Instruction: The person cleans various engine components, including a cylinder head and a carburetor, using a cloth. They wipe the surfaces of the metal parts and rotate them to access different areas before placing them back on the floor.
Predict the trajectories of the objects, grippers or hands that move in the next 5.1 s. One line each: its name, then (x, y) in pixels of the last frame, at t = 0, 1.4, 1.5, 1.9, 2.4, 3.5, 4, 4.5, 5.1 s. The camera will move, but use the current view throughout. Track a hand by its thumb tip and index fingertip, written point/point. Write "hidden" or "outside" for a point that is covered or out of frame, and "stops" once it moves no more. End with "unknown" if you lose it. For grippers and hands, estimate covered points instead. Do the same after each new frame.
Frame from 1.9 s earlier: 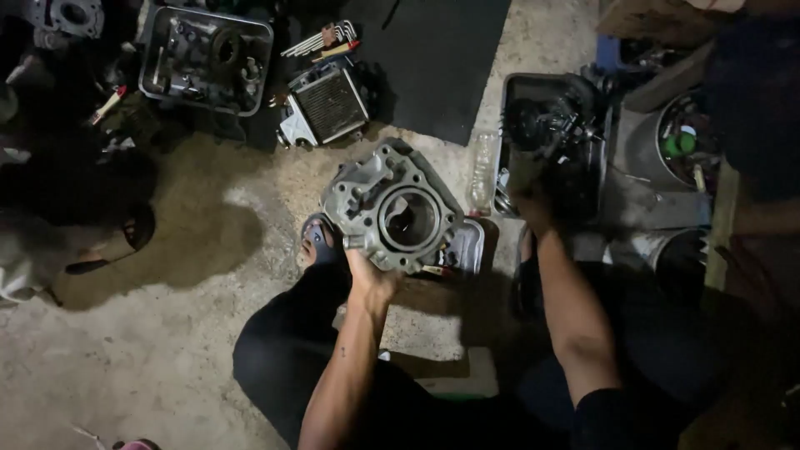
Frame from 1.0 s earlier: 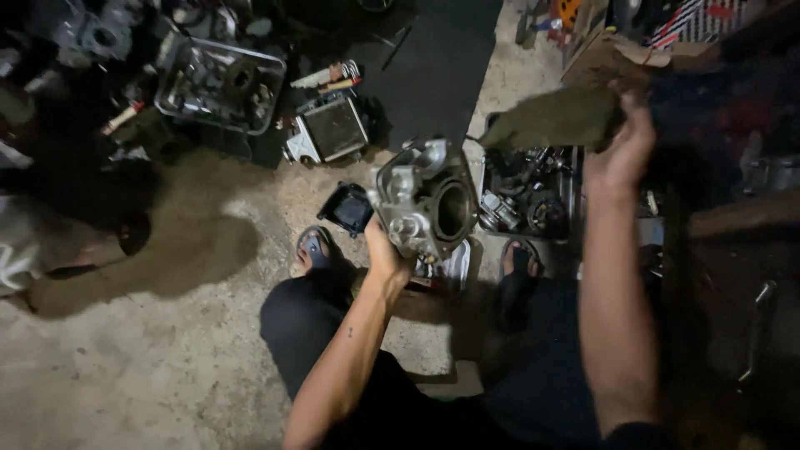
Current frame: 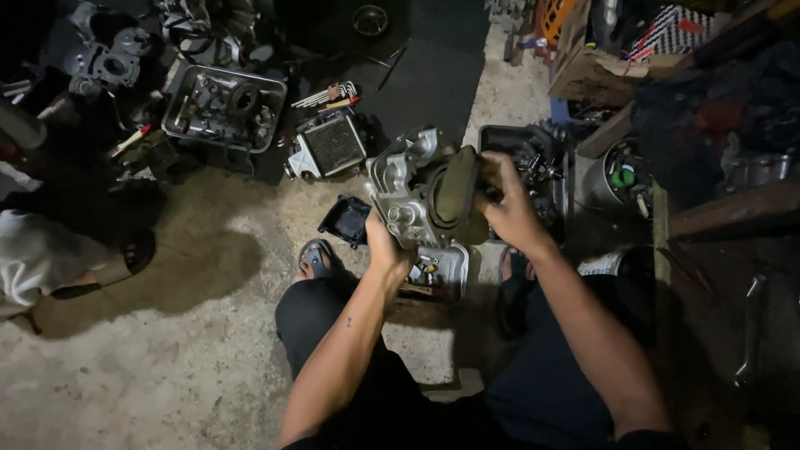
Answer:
silver metal engine cylinder block: (415, 191) (410, 194) (411, 194) (412, 195) (434, 198) (430, 197) (478, 191) (527, 203) (520, 200)
dirty olive-green cloth: (458, 190) (518, 182) (505, 174) (471, 191) (476, 198) (468, 200) (519, 194) (569, 211) (556, 210)
left hand: (388, 193)/(403, 188) (382, 196)/(396, 190) (382, 197)/(396, 192) (384, 197)/(398, 191) (394, 189)/(399, 175) (398, 186)/(395, 175) (451, 171)/(468, 180) (514, 179)/(526, 191) (506, 184)/(518, 191)
right hand: (470, 195)/(477, 154) (540, 153)/(547, 130) (526, 166)/(528, 139) (483, 191)/(475, 203) (489, 178)/(456, 204) (458, 218)/(463, 205) (506, 211)/(522, 202) (555, 236)/(568, 227) (543, 235)/(560, 216)

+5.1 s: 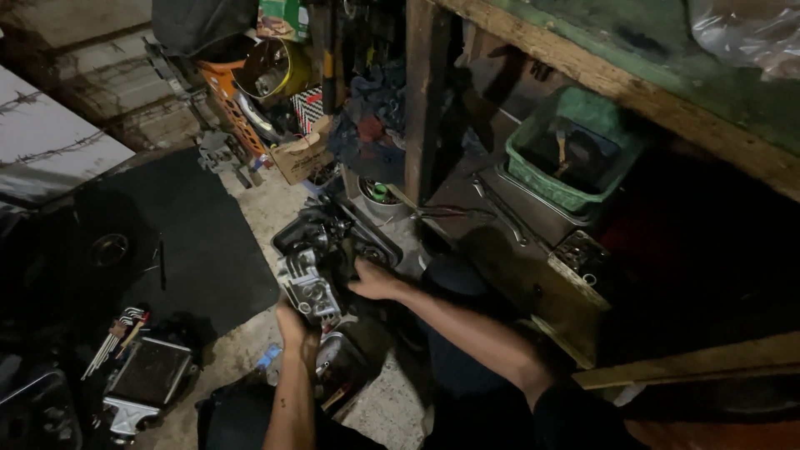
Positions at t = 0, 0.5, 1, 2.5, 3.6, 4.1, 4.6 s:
silver metal engine cylinder block: (310, 284) (317, 286) (324, 285) (206, 375) (160, 409) (177, 396) (178, 391)
dirty olive-green cloth: (342, 262) (345, 264) (348, 265) (249, 345) (219, 327) (227, 332) (255, 330)
left hand: (288, 285)/(303, 279) (296, 287)/(312, 287) (301, 281)/(316, 280) (171, 397)/(181, 382) (132, 426)/(145, 406) (134, 420)/(166, 397) (142, 412)/(173, 390)
right hand: (351, 285)/(351, 262) (354, 288)/(356, 264) (351, 288)/(355, 266) (246, 350)/(263, 343) (210, 360)/(196, 342) (220, 356)/(215, 342) (216, 325)/(212, 293)

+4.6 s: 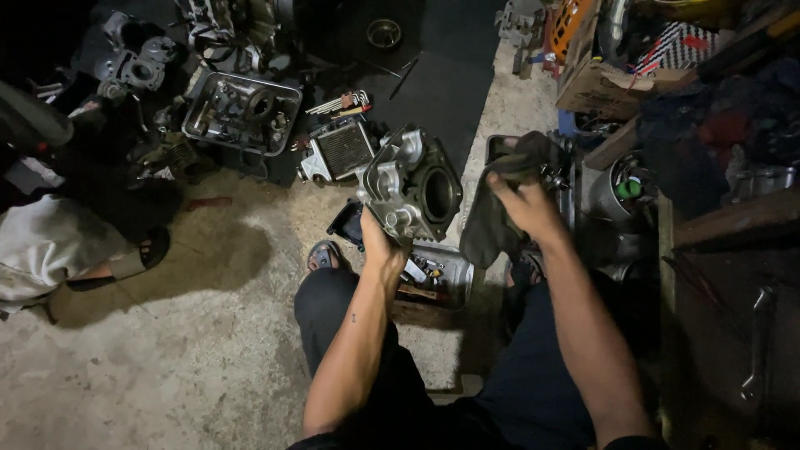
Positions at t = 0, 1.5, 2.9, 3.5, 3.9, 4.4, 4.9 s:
silver metal engine cylinder block: (409, 188) (405, 191) (412, 192) (385, 192) (377, 199) (387, 190) (403, 190)
dirty olive-green cloth: (500, 206) (458, 178) (460, 231) (433, 219) (428, 232) (438, 225) (449, 220)
left hand: (386, 178)/(404, 182) (386, 186)/(405, 186) (377, 186)/(389, 176) (342, 187)/(362, 187) (338, 201)/(340, 185) (349, 188)/(356, 173) (362, 183)/(383, 181)
right hand: (486, 175)/(501, 147) (450, 195)/(457, 182) (457, 190)/(458, 201) (434, 199)/(434, 198) (421, 206)/(415, 204) (437, 202)/(436, 204) (452, 201)/(454, 205)

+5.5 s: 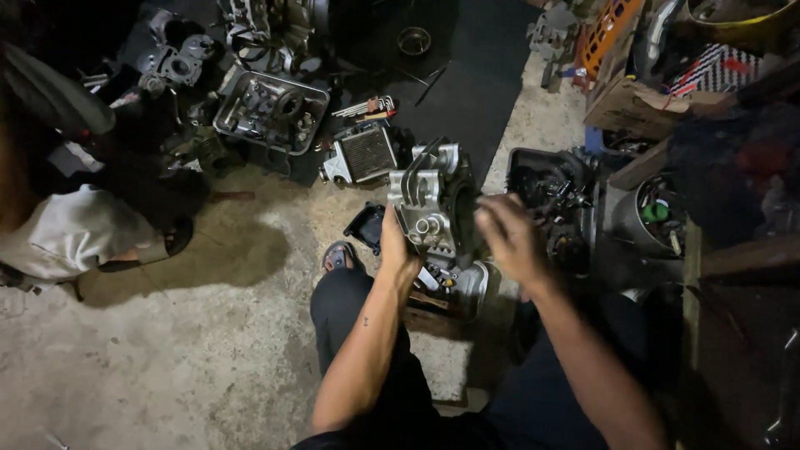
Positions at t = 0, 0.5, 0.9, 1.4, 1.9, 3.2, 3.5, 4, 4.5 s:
silver metal engine cylinder block: (429, 200) (435, 207) (436, 200) (433, 206) (444, 203) (444, 211) (445, 214) (433, 202) (434, 205)
dirty olive-green cloth: (481, 244) (474, 261) (474, 260) (469, 233) (476, 261) (473, 248) (478, 271) (476, 265) (467, 236)
left hand: (400, 192)/(415, 194) (406, 197)/(410, 184) (403, 190)/(404, 177) (401, 193)/(404, 183) (405, 193)/(405, 181) (416, 194)/(419, 185) (410, 192)/(413, 185) stops
right hand: (481, 213)/(474, 204) (459, 254)/(447, 231) (473, 235)/(465, 217) (467, 252)/(462, 242) (481, 230)/(475, 222) (468, 255)/(463, 245) (473, 251)/(468, 245) (453, 237)/(449, 207) (468, 246)/(454, 238)

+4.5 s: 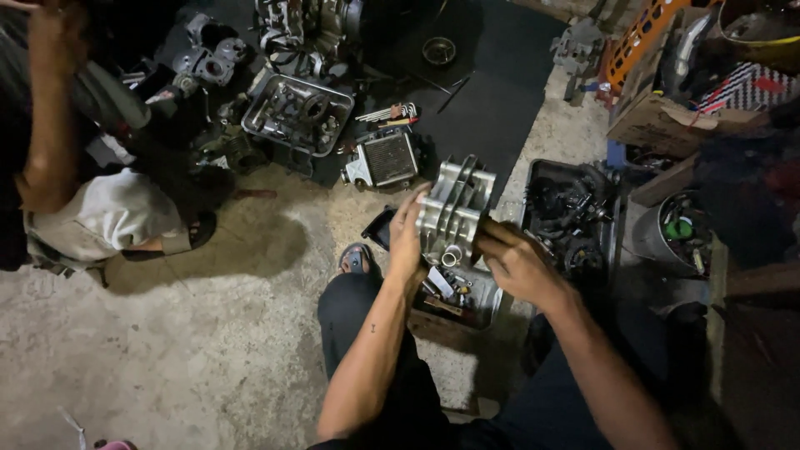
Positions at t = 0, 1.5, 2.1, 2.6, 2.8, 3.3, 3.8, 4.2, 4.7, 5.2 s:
dirty olive-green cloth: (484, 244) (497, 271) (486, 248) (498, 281) (500, 279) (491, 260) (499, 283) (490, 281) (487, 258) (493, 282)
right hand: (484, 254)/(471, 245) (498, 232)/(491, 229) (486, 258)/(478, 254) (492, 241)/(493, 233) (499, 246)/(496, 243) (482, 256)/(483, 266) (488, 240)/(477, 237) (488, 261)/(474, 253) (483, 266)/(479, 270) (485, 251)/(482, 241)

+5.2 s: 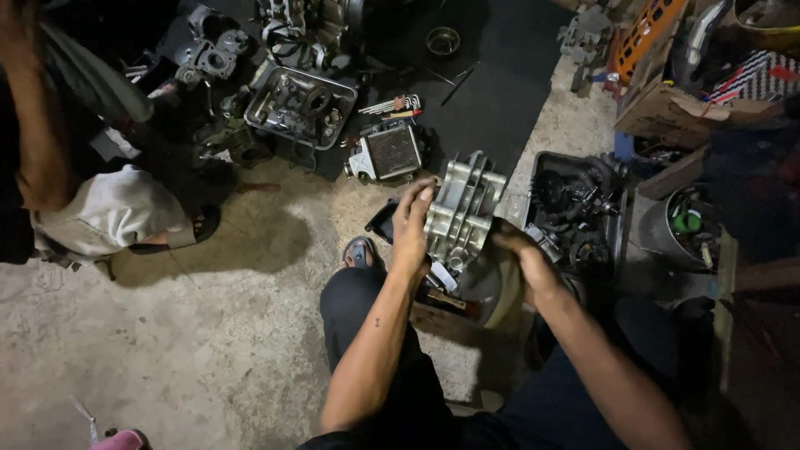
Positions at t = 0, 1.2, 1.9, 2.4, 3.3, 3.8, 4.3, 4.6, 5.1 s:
silver metal engine cylinder block: (462, 210) (470, 216) (477, 224) (476, 221) (476, 220) (470, 218) (470, 221) (471, 221) (459, 219)
dirty olive-green cloth: (499, 275) (504, 283) (495, 287) (502, 282) (497, 280) (500, 287) (495, 286) (490, 289) (486, 277)
left hand: (427, 193)/(430, 183) (439, 195)/(441, 185) (446, 198)/(447, 190) (443, 194)/(445, 184) (443, 193)/(446, 182) (440, 192)/(440, 183) (442, 195)/(443, 183) (441, 197)/(442, 186) (428, 195)/(433, 185)
right hand: (491, 244)/(488, 234) (496, 252)/(489, 244) (485, 260)/(485, 268) (492, 254)/(483, 258) (485, 255)/(481, 262) (491, 248)/(486, 248) (485, 266)/(484, 270) (487, 258)/(486, 271) (489, 270)/(483, 253)

